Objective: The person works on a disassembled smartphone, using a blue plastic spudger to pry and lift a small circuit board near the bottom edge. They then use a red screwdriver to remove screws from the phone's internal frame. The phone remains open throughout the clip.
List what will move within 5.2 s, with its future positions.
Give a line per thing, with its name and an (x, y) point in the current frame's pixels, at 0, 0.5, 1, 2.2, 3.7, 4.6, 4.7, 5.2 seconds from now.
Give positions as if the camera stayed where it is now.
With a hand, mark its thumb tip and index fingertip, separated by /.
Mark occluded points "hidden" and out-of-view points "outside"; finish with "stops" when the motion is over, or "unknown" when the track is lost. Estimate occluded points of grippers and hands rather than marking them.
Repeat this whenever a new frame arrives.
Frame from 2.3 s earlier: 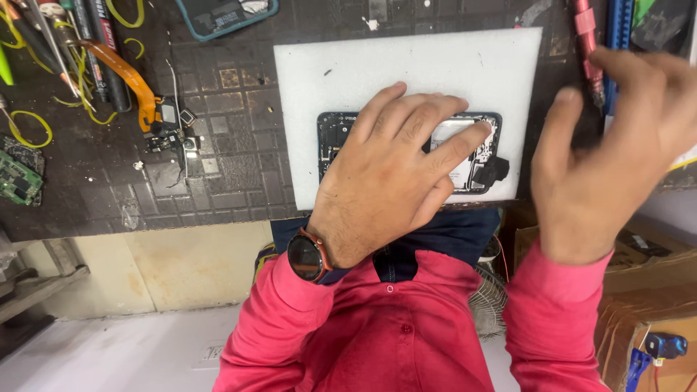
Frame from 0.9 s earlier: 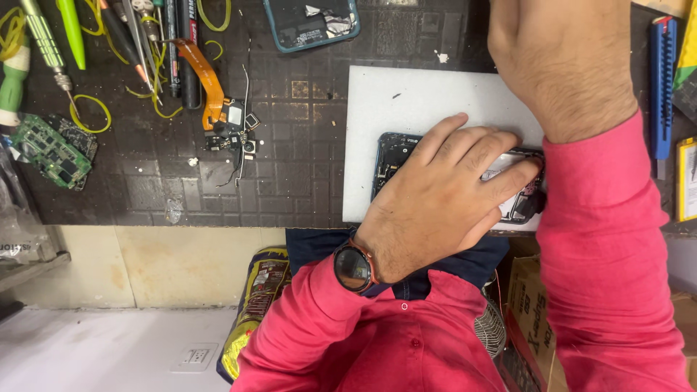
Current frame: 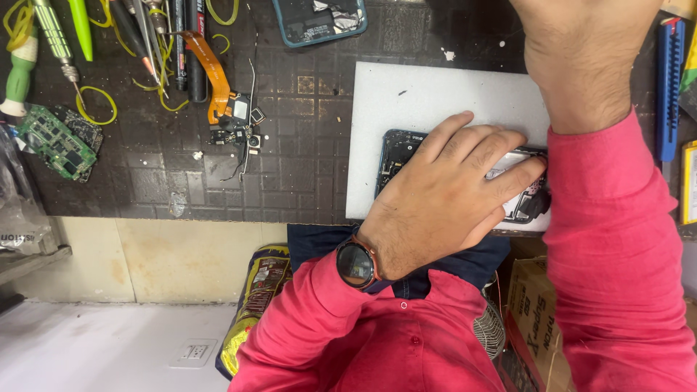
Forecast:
red precision screwdriver: hidden hidden hidden (653, 165) hidden (680, 123) (674, 117) (671, 119)
left hand: (500, 203)/(536, 160) (498, 203)/(536, 161) (500, 198)/(538, 150) (502, 199)/(558, 163) (529, 261)/(562, 201) (520, 200)/(573, 94) (520, 202)/(575, 92) (523, 201)/(571, 96)

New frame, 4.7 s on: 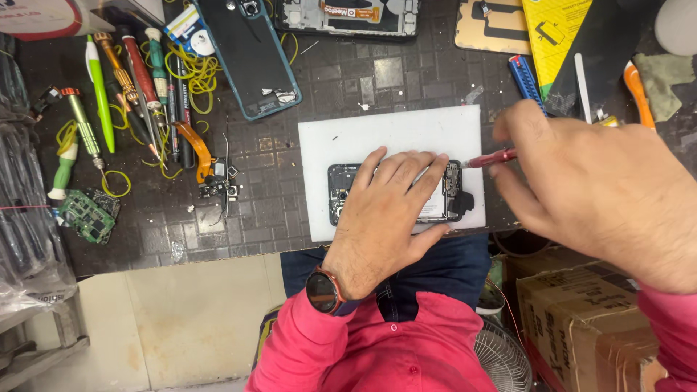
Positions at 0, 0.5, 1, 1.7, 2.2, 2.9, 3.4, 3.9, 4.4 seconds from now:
red precision screwdriver: (501, 157) (515, 157) (503, 163) (490, 143) (491, 142) (504, 144) (516, 147) (523, 145) (519, 141)
left hand: (443, 231)/(443, 154) (447, 230)/(444, 156) (448, 232)/(445, 156) (442, 225)/(438, 161) (370, 241)/(352, 221) (382, 193)/(370, 184) (343, 108)/(324, 92) (348, 72)/(319, 33) (350, 75)/(347, 53)
right hand: (494, 169)/(524, 137) (496, 170)/(549, 162) (497, 173)/(518, 151) (471, 156)/(490, 119) (457, 128)/(496, 104) (469, 130)/(517, 103) (490, 154)/(549, 109) stops

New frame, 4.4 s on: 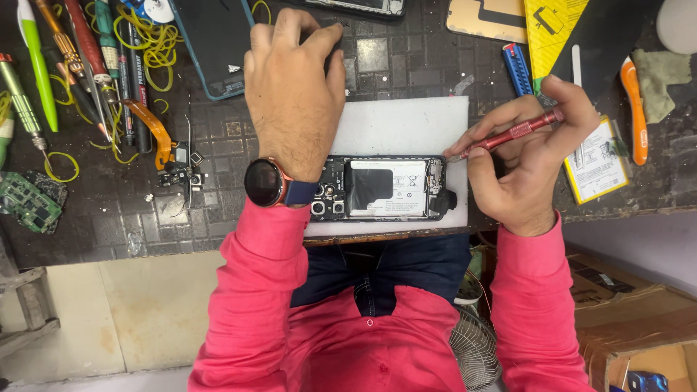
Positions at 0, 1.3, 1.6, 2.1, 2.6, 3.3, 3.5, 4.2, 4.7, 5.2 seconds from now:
red precision screwdriver: (510, 135) (505, 130) (505, 134) (509, 132) (505, 131) (517, 138) (494, 147) (547, 198) (519, 267) (518, 263)
tiny screw: hidden hidden hidden hidden hidden hidden hidden (414, 196) (401, 219) (408, 217)
left hand: (338, 56)/(335, 31) (333, 44)/(322, 32) (334, 43)/(322, 48) (313, 38)/(312, 32) (329, 44)/(313, 45) (405, 144)/(391, 136) (405, 151)/(395, 146) (413, 202)/(410, 187) (387, 216)/(416, 209) (397, 221)/(422, 207)
right hand: (482, 146)/(545, 99) (476, 141)/(542, 85) (474, 145)/(542, 80) (474, 145)/(547, 87) (470, 143)/(541, 89) (473, 144)/(588, 108) (453, 152)/(570, 118) (497, 186)/(614, 181) (448, 241)/(608, 263) (448, 258)/(596, 246)

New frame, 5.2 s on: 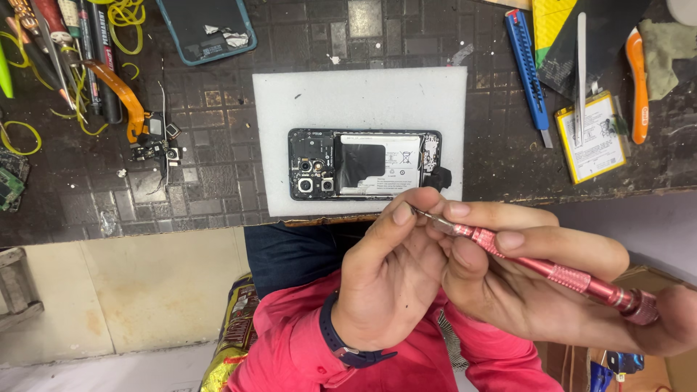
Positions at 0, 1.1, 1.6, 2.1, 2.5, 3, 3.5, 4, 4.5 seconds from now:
red precision screwdriver: (541, 267) (524, 154) (498, 162) (491, 164) (465, 170) (467, 169) (469, 163) (470, 164) (462, 165)
tiny screw: (415, 210) (445, 151) hidden hidden hidden hidden hidden hidden hidden
left hand: (401, 212)/(431, 198) (410, 153)/(419, 126) (408, 159)/(421, 130) stops
right hand: (458, 256)/(642, 254) (477, 154)/(605, 136) (452, 163)/(553, 135) (448, 163)/(535, 135) (450, 165)/(461, 143) (467, 183)/(506, 164) (456, 171)/(513, 152) (467, 176)/(501, 150) (465, 185)/(515, 170)

